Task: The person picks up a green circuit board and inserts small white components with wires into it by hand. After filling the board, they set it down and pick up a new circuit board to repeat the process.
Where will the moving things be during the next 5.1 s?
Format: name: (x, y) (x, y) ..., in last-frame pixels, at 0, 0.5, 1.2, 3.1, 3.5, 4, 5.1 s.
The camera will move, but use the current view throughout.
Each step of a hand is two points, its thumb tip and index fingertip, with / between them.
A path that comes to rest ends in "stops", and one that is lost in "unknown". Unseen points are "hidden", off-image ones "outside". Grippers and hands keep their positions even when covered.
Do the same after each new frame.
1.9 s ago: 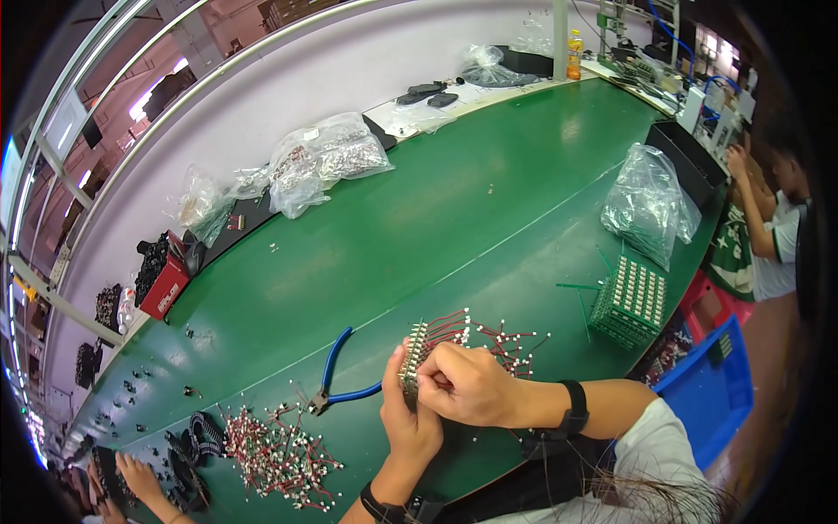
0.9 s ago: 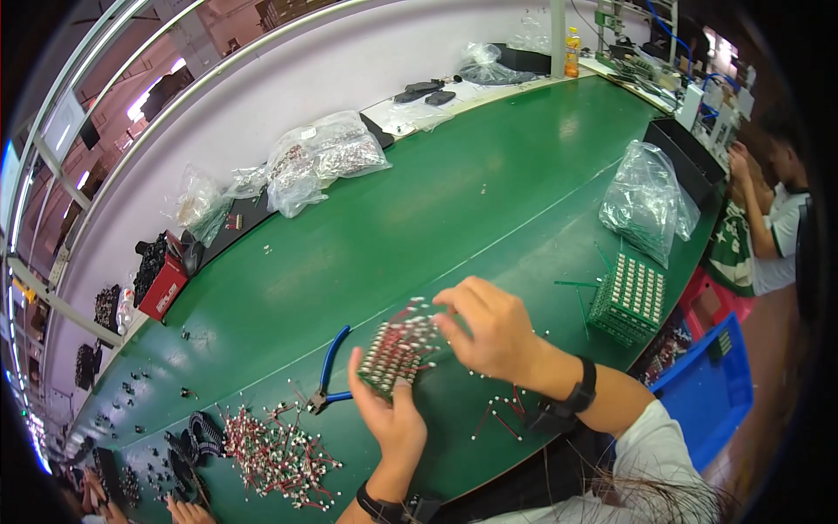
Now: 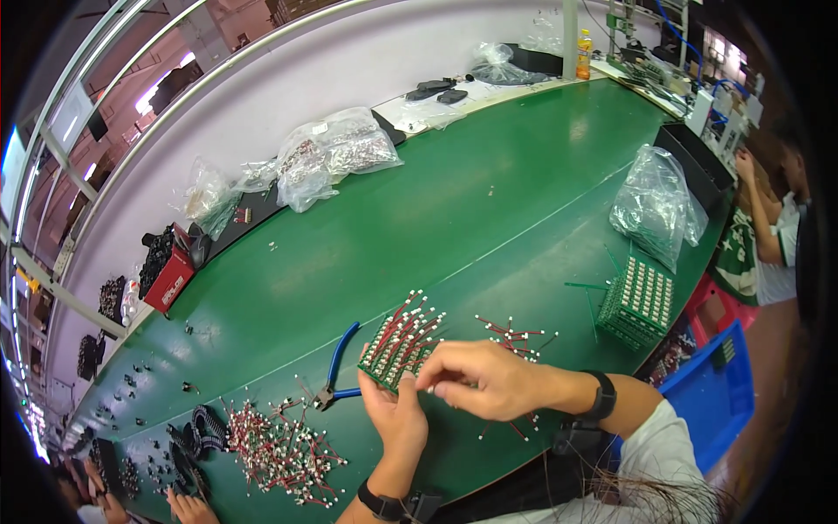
green circuit board with white sockets: (397, 356) (409, 355) (413, 352) (396, 356) (410, 355) stops
red wire with white connectors: (433, 384) (433, 363) (435, 355) hidden hidden hidden hidden
red wire with white connectors: hidden hidden hidden (445, 355) (433, 365) stops
left hand: (409, 373)/(370, 345) (430, 374)/(394, 343) (435, 375)/(400, 343) (408, 375)/(380, 349) (433, 377)/(392, 346) (441, 376)/(403, 344) (426, 376)/(398, 346)
right hand: (440, 386)/(424, 379) (429, 378)/(431, 370) (427, 377)/(429, 366) (446, 356)/(446, 347) (425, 385)/(426, 376) (428, 386)/(437, 379) (426, 383)/(423, 372)

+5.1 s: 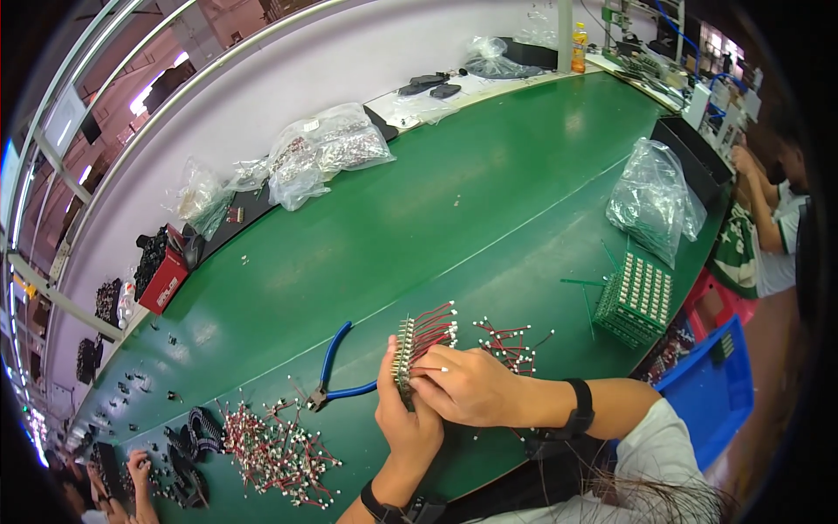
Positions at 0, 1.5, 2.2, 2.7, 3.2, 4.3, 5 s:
green circuit board with white sockets: (405, 355) (385, 356) (389, 356) (392, 353) (398, 354) stops
red wire with white connectors: hidden (472, 328) (444, 341) (422, 389) (425, 366) (434, 365) (432, 369)
left hand: (420, 377)/(391, 346) (396, 374)/(372, 352) (400, 373)/(374, 347) (406, 371)/(381, 349) (414, 373)/(390, 351) (428, 372)/(390, 341) (424, 371)/(386, 342)
right hand: (419, 384)/(416, 373) (479, 326)/(478, 321) (444, 346)/(435, 343) (425, 399)/(415, 391) (425, 370)/(426, 363) (425, 374)/(427, 365) (422, 377)/(427, 370)

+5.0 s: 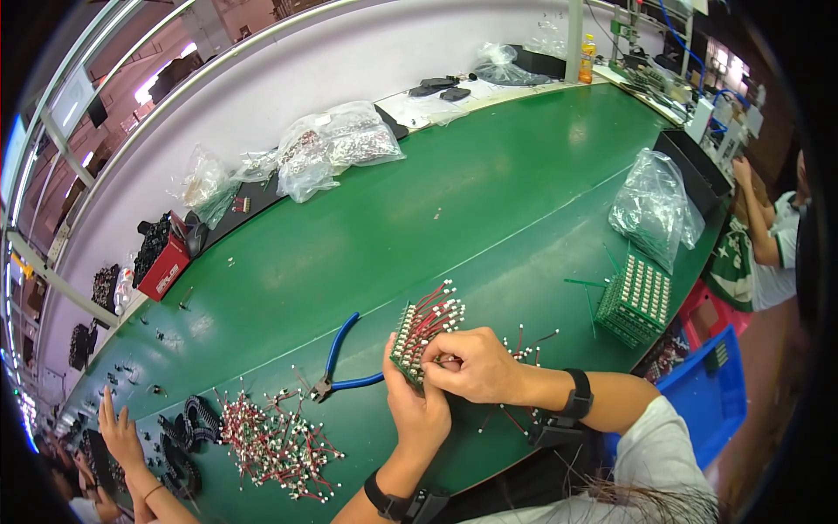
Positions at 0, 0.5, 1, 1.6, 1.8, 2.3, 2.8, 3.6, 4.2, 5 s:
green circuit board with white sockets: (411, 343) (408, 343) (403, 342) (380, 340) (380, 341) (383, 342) (394, 342) (406, 341) (408, 343) (385, 350)
red wire with white connectors: (440, 360) (433, 365) (427, 348) hidden hidden hidden hidden hidden hidden hidden
red wire with white connectors: hidden hidden hidden hidden hidden (448, 350) (427, 385) (435, 366) (429, 365) hidden
left hand: (431, 363)/(395, 333) (434, 366)/(393, 334) (420, 367)/(391, 335) (396, 362)/(366, 338) (397, 361)/(366, 336) (397, 360)/(371, 340) (411, 365)/(374, 334) (432, 364)/(390, 333) (426, 365)/(396, 333) (397, 362)/(370, 336)
right hand: (430, 368)/(434, 361) (426, 371)/(434, 365) (422, 361)/(427, 355) (441, 354)/(412, 336) (438, 353)/(412, 330) (442, 362)/(423, 349) (430, 389)/(405, 381) (427, 373)/(432, 364) (424, 372)/(436, 365) (464, 381)/(460, 373)

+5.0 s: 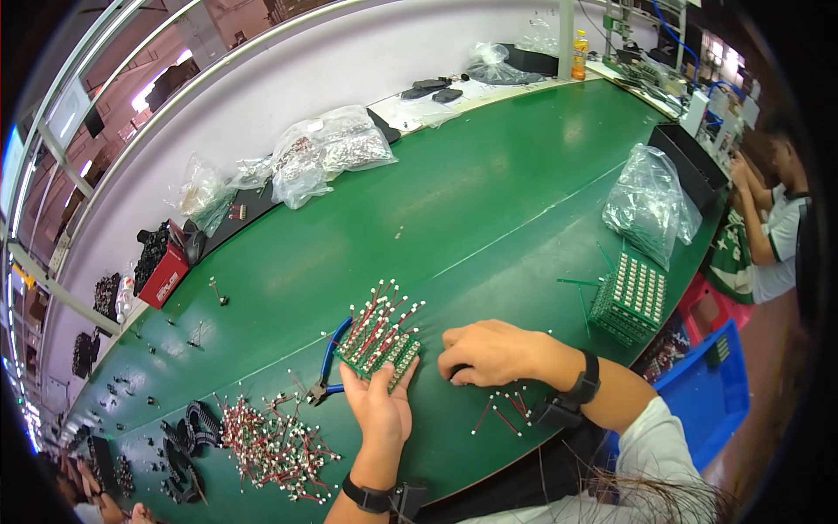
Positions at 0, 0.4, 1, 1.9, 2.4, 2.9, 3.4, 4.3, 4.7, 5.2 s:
green circuit board with white sockets: (378, 352) (383, 355) (395, 361) (402, 357) (401, 357) (390, 355) (394, 359) (407, 360) (415, 361) (416, 368)
red wire with white connectors: hidden (429, 355) (433, 333) (437, 350) (435, 345) hidden hidden hidden hidden hidden
red wire with white connectors: hidden hidden hidden hidden hidden hidden (438, 344) (448, 343) (451, 349) (453, 353)
left hand: (391, 364)/(364, 339) (399, 370)/(367, 335) (417, 375)/(377, 332) (429, 365)/(377, 330) (426, 369)/(379, 331) (412, 369)/(373, 333) (413, 372)/(386, 334) (431, 378)/(387, 334) (437, 373)/(390, 334) (446, 379)/(399, 337)
right hand: (459, 382)/(454, 374) (436, 360)/(434, 354) (434, 344)/(435, 337) (439, 356)/(443, 343) (444, 352)/(445, 347) (461, 387)/(457, 380) (447, 354)/(444, 349) (451, 357)/(452, 351) (454, 359)/(460, 356) (462, 363)/(455, 358)

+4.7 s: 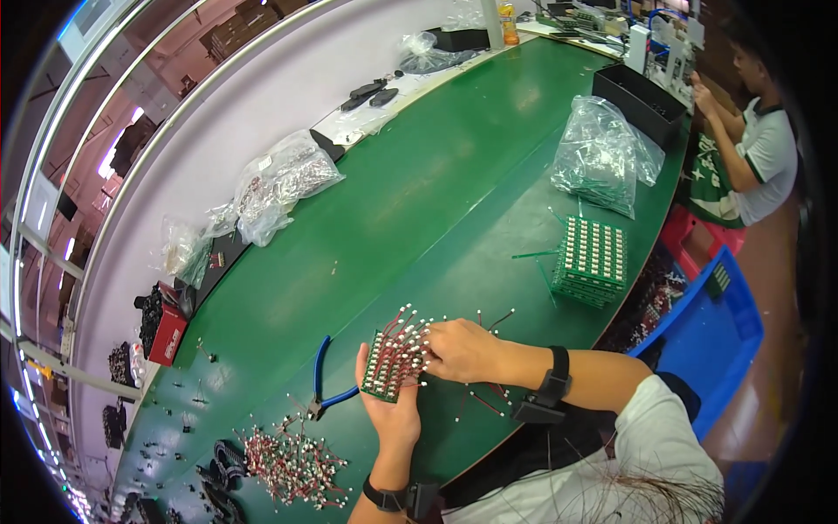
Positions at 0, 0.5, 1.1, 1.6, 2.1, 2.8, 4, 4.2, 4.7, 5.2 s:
green circuit board with white sockets: (390, 365) (392, 372) (347, 410) (373, 454) (366, 462) (383, 479) (394, 451) (398, 454) (397, 463) (398, 461)
red wire with white connectors: hidden hidden (420, 387) (405, 438) (383, 436) (402, 456) hidden hidden hidden hidden
left hand: (411, 372)/(363, 345) (421, 377)/(371, 346) (371, 428)/(338, 392) (380, 473)/(367, 437) (381, 488)/(360, 449) (407, 499)/(357, 463) (409, 476)/(382, 436) (413, 478)/(384, 440) (419, 486)/(385, 446) (421, 478)/(363, 445)
right hand: (427, 356)/(434, 351) (438, 357)/(431, 353) (468, 420)/(458, 413) (420, 453)/(411, 449) (385, 456)/(387, 448) (414, 470)/(416, 464) (441, 447)/(436, 441) (440, 448)/(440, 441) (436, 455)/(435, 446) (447, 455)/(446, 449)

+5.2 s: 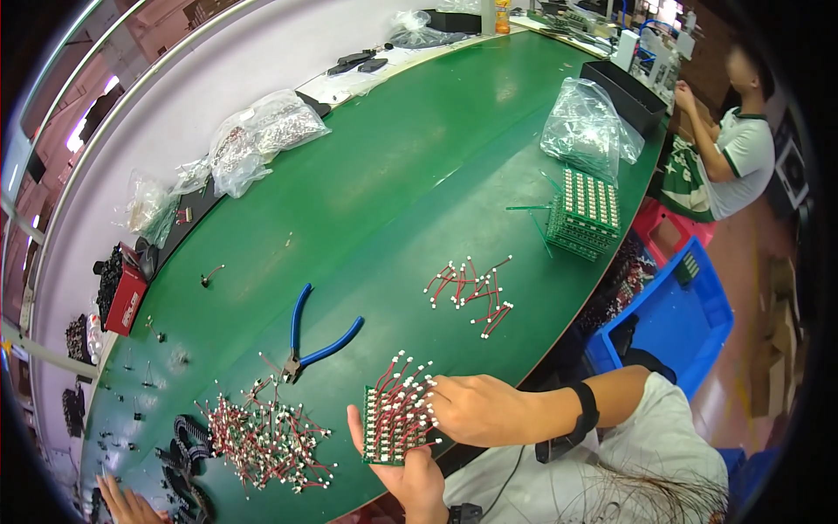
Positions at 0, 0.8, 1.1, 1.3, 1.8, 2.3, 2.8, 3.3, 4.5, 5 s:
green circuit board with white sockets: (393, 426) (396, 427) (397, 427) (382, 427) (386, 415) (361, 419) (369, 409) (375, 407) (396, 408) (384, 413)
red wire with white connectors: hidden hidden hidden hidden (461, 328) (427, 341) (402, 380) (402, 376) (425, 390) hidden
left hand: (421, 444)/(349, 409) (425, 435)/(352, 408) (428, 439)/(354, 405) (407, 447)/(351, 408) (409, 442)/(368, 398) (383, 438)/(343, 398) (393, 428)/(355, 393) (409, 425)/(371, 391) (424, 422)/(389, 397) (408, 432)/(369, 395)
right hand: (447, 415)/(446, 407) (449, 411)/(445, 401) (444, 403)/(437, 395) (449, 376)/(453, 361) (461, 324)/(461, 318) (428, 345)/(425, 342) (407, 399)/(407, 391) (408, 398)/(412, 384) (440, 399)/(439, 391) (451, 371)/(450, 356)

